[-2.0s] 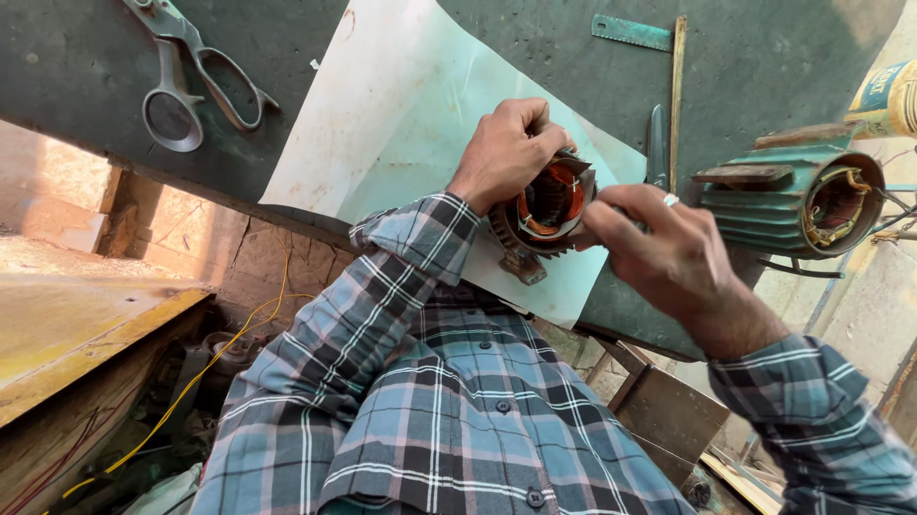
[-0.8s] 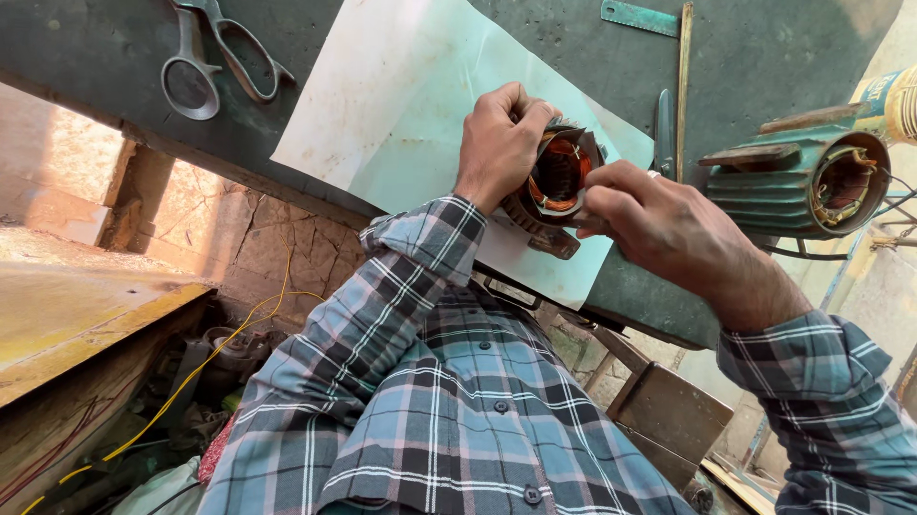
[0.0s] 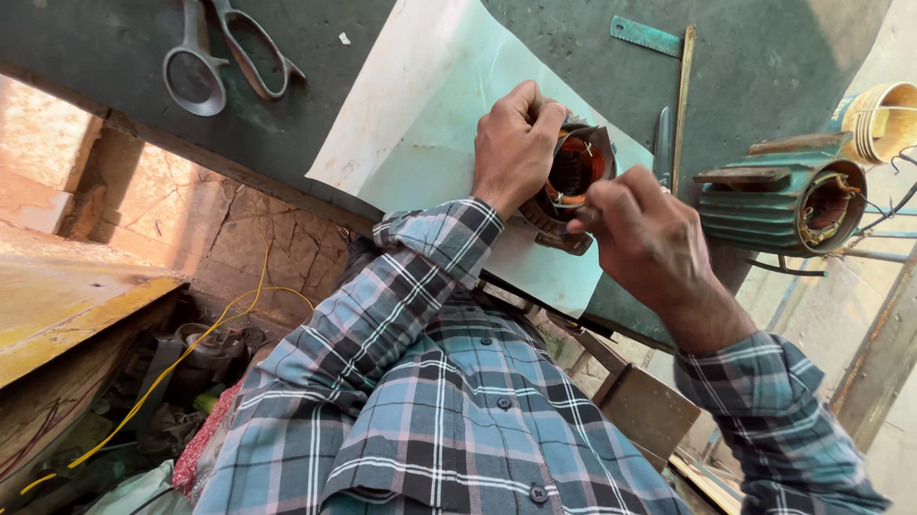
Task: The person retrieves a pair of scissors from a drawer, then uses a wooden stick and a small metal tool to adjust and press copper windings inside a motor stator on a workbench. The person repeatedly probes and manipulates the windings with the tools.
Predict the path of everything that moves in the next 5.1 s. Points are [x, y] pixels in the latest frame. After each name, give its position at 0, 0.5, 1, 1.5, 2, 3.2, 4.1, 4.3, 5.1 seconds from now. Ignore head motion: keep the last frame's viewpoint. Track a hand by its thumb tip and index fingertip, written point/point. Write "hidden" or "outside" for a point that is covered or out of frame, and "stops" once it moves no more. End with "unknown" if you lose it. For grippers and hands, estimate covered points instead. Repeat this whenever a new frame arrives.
small motor stator with copper windings: [569, 179] [571, 185] [562, 184] [579, 226] [572, 216] stops
flat pointed wooden stick: [591, 225] [590, 223] [652, 233] [728, 135] [626, 289] [591, 237] [587, 228] [586, 226] [584, 236]
left hand: [556, 108]/[545, 127] [561, 111]/[545, 133] [555, 85]/[595, 117] [499, 187]/[514, 171] [618, 134]/[604, 138] [624, 160]/[605, 158] [624, 167]/[608, 160] stops
right hand: [567, 217]/[599, 191] [572, 229]/[598, 210] [678, 244]/[685, 228] [741, 159]/[758, 141] [643, 308]/[644, 281] [599, 259]/[600, 236] [607, 268]/[589, 232] [597, 253]/[600, 225] [609, 265]/[598, 234]

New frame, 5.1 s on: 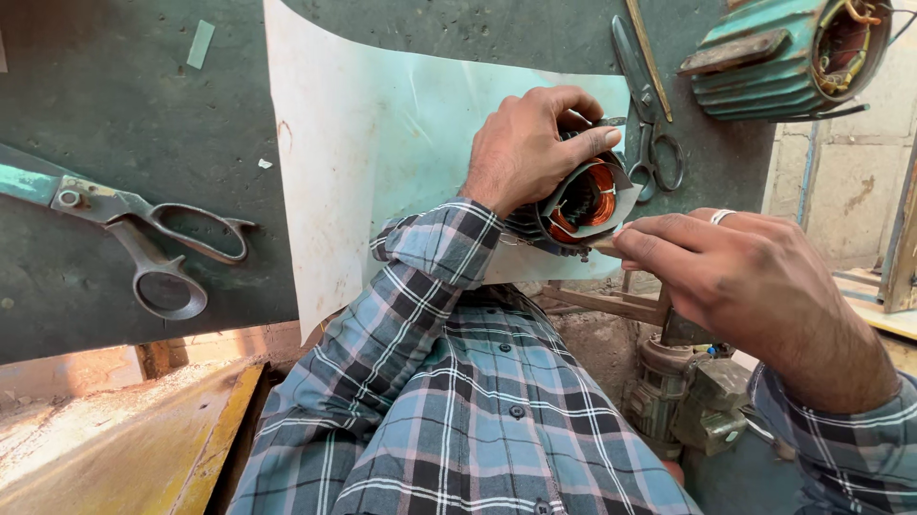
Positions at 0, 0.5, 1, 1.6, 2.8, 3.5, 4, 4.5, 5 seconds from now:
flat pointed wooden stick: [608, 248] [600, 250] [623, 252] [594, 247] hidden [600, 247] [608, 269] [592, 247] [591, 249]
right hand: [647, 269]/[622, 243] [622, 261]/[617, 244] [678, 279]/[631, 248] [624, 267]/[613, 240] [580, 235]/[584, 221] [611, 263]/[626, 243] [614, 265]/[635, 259] [604, 263]/[606, 240] [598, 256]/[605, 246]

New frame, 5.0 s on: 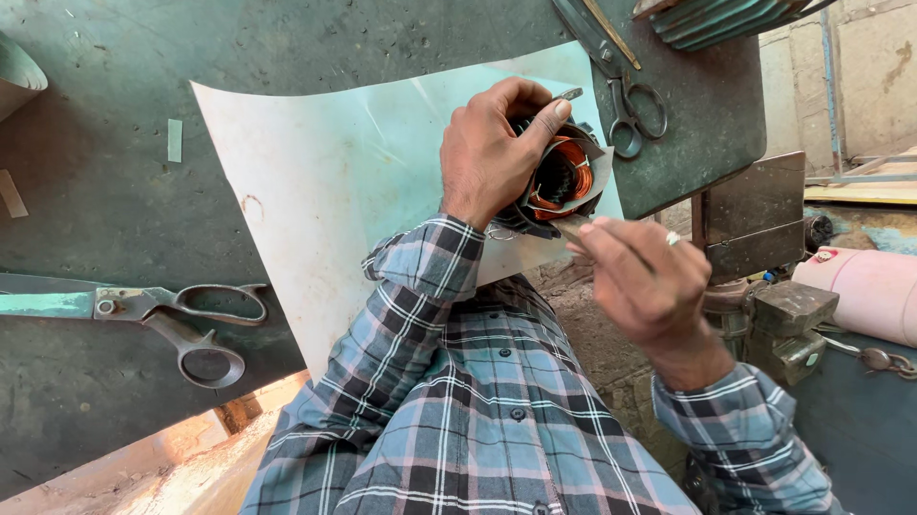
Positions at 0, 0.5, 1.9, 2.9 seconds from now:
small motor stator with copper windings: [555, 175] [552, 178] [503, 208] [564, 203]
flat pointed wooden stick: [573, 229] [575, 226] [770, 237] [633, 256]
left hand: [562, 105]/[548, 107] [564, 107]/[548, 108] [700, 175]/[677, 67] [559, 151]/[562, 114]
right hand: [582, 234]/[586, 223] [577, 239]/[583, 211] [743, 238]/[797, 228] [645, 263]/[642, 239]

